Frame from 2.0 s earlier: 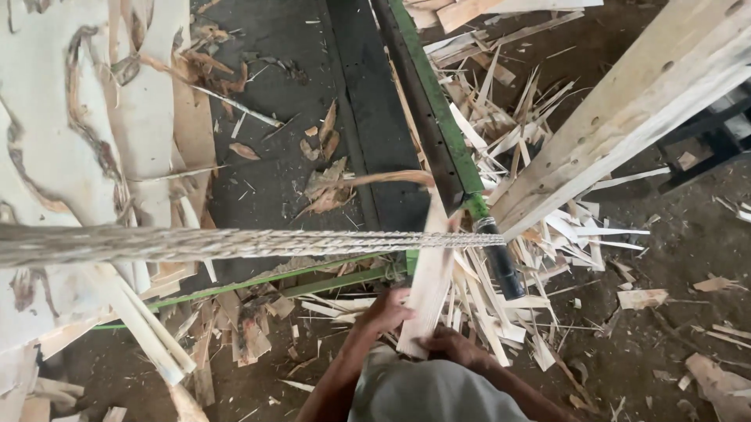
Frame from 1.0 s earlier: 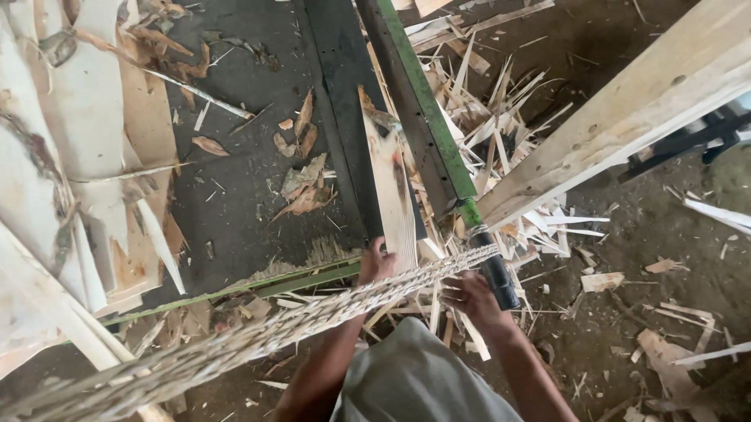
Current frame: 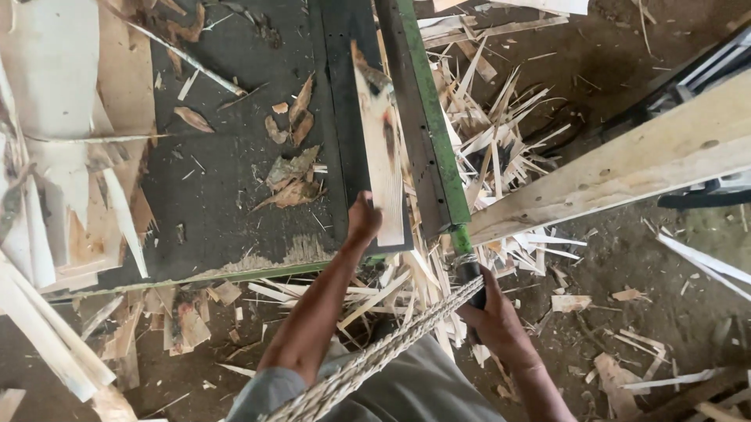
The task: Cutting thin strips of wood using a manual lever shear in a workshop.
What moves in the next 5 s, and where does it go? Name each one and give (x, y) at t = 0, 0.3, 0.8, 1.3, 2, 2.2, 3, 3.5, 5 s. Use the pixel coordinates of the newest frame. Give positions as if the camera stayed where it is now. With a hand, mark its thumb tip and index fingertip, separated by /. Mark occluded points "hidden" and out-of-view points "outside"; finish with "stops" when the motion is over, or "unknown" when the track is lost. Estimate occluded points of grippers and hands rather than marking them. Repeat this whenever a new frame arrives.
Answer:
green shear lever with black handle: (441, 152) (429, 151) (433, 145) (418, 148) (416, 136) (410, 131) (448, 168) hidden hidden
wood strip with dark knot: (380, 152) (384, 137) (385, 132) (361, 142) (339, 186) (340, 182) (307, 175) (309, 230) hidden
long pale wood strip with brown edge: (23, 299) (23, 299) (23, 299) (23, 299) (23, 299) (23, 299) (23, 299) (23, 299) outside
left hand: (377, 209)/(370, 194) (382, 192)/(377, 178) (378, 190)/(374, 178) (366, 205)/(363, 195) (267, 206)/(284, 202) (271, 174)/(287, 171) (288, 217)/(286, 208) (313, 278)/(310, 255) (164, 341)/(175, 335)
right hand: (457, 301)/(465, 270) (452, 297)/(461, 266) (467, 294)/(475, 266) (442, 300)/(450, 282) (457, 295)/(462, 271) (465, 298)/(466, 269) (455, 293)/(464, 281) (467, 264)/(449, 256) (197, 311)/(201, 292)

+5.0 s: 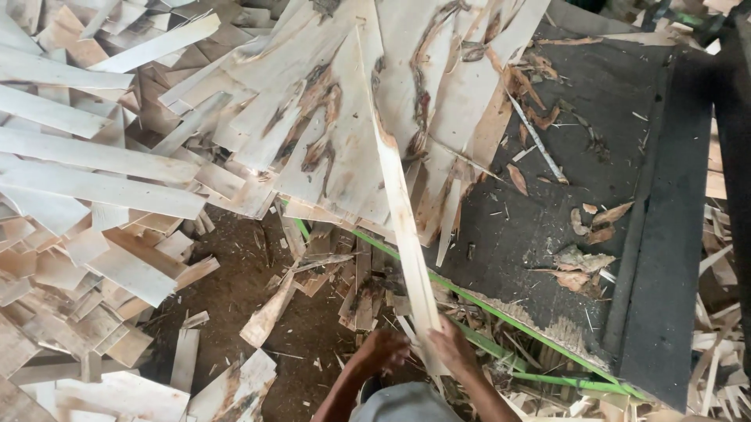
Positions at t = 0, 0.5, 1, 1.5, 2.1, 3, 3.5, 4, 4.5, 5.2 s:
green shear lever with black handle: (735, 199) (735, 199) (735, 199) (735, 199) (735, 199) outside outside outside outside outside
long pale wood strip with brown edge: (397, 193) (470, 197) (590, 204) (606, 240) (641, 312) (719, 356) (719, 313) (742, 299) (682, 319) (661, 397)
left hand: (406, 337)/(407, 338) (348, 152)/(291, 122) (418, 106)/(417, 104) (538, 180)/(538, 176) (519, 288)/(522, 281) (542, 303)/(542, 300) (575, 274)/(577, 273) (580, 280)/(579, 275) (540, 310)/(545, 302) (512, 375)/(502, 348)

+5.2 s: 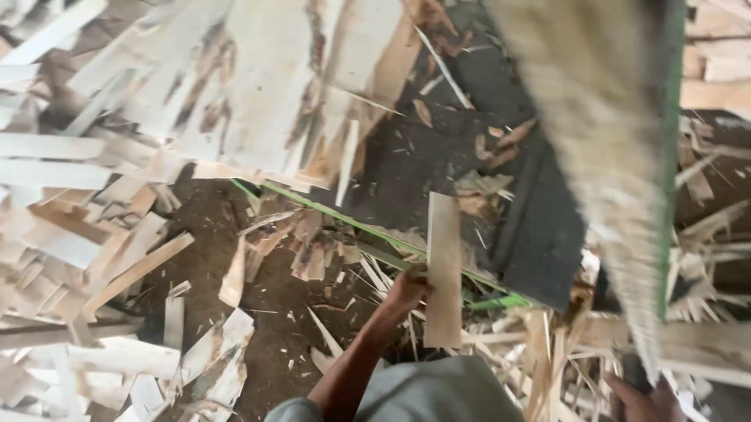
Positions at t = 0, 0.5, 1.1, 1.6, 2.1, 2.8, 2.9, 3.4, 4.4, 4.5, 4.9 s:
green shear lever with black handle: (669, 176) (631, 216) (620, 232) stops
bunch of wood scraps: hidden hidden (541, 351) (565, 350) (592, 308) (591, 276) (580, 278) (575, 275) (638, 222) (649, 210) hidden
left hand: (431, 287)/(428, 265) (306, 199)/(301, 194) (389, 360)/(385, 359) (390, 382)/(386, 376) (433, 349)/(429, 340) (532, 239)/(524, 224) (536, 239)/(527, 222) (558, 242)/(540, 218) stops
right hand: (611, 361)/(629, 350) (604, 352)/(623, 343) (548, 396)/(583, 397) (538, 405)/(545, 406) (554, 345)/(551, 349) (570, 344)/(577, 339) (557, 346)/(563, 345) (532, 323)/(530, 329) (609, 253)/(616, 259) (618, 244)/(651, 254) (577, 272)/(603, 275)

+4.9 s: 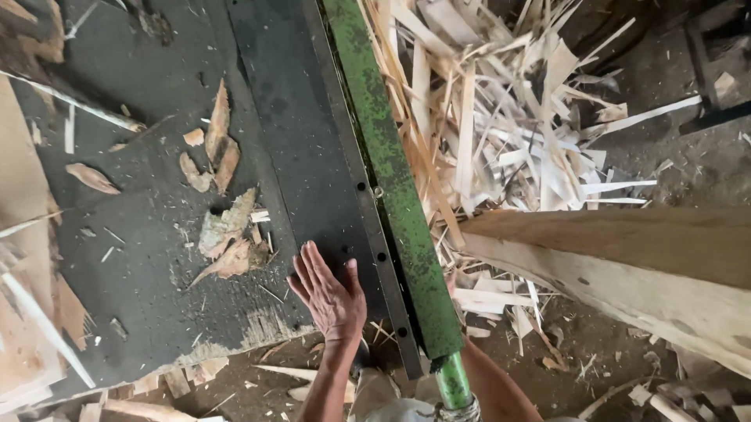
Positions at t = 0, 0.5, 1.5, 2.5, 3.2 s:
handful of thin wood offcuts: hidden hidden (482, 160) (463, 156) (463, 156)
left hand: (351, 259)/(307, 243) (355, 255)/(310, 238) (359, 258)/(313, 241) (355, 262)/(309, 248) outside
right hand: (421, 220)/(448, 205) (450, 182)/(470, 174) (469, 135)/(468, 133) (445, 230)/(434, 234) (433, 313)/(432, 315)

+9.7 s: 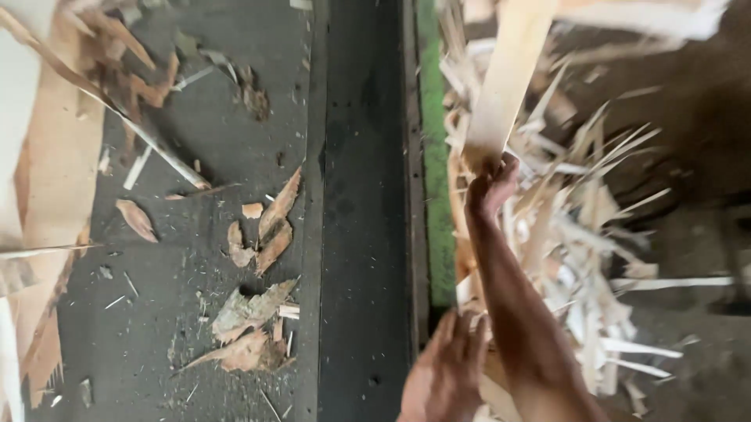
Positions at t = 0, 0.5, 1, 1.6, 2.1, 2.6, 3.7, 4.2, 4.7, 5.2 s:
green shear lever with black handle: (434, 188) (434, 188) (434, 188) (477, 239) (459, 250) (437, 242) (422, 305) (436, 352) (438, 356) (307, 291)
short pale wood strip: (508, 76) (340, 122) (183, 398) (320, 277) (333, 263) (329, 275) (320, 310) (336, 297) (333, 406) outside
left hand: (474, 364)/(479, 316) (401, 341)/(388, 309) (151, 375)/(190, 347) (308, 281)/(302, 268) (320, 265)/(321, 256) (326, 271)/(320, 261) (346, 355)/(318, 330) (329, 328)/(326, 319) (310, 419)/(309, 395) outside
right hand: (485, 160)/(493, 154) (441, 244)/(445, 216) (369, 401)/(345, 399) outside outside outside outside outside outside outside

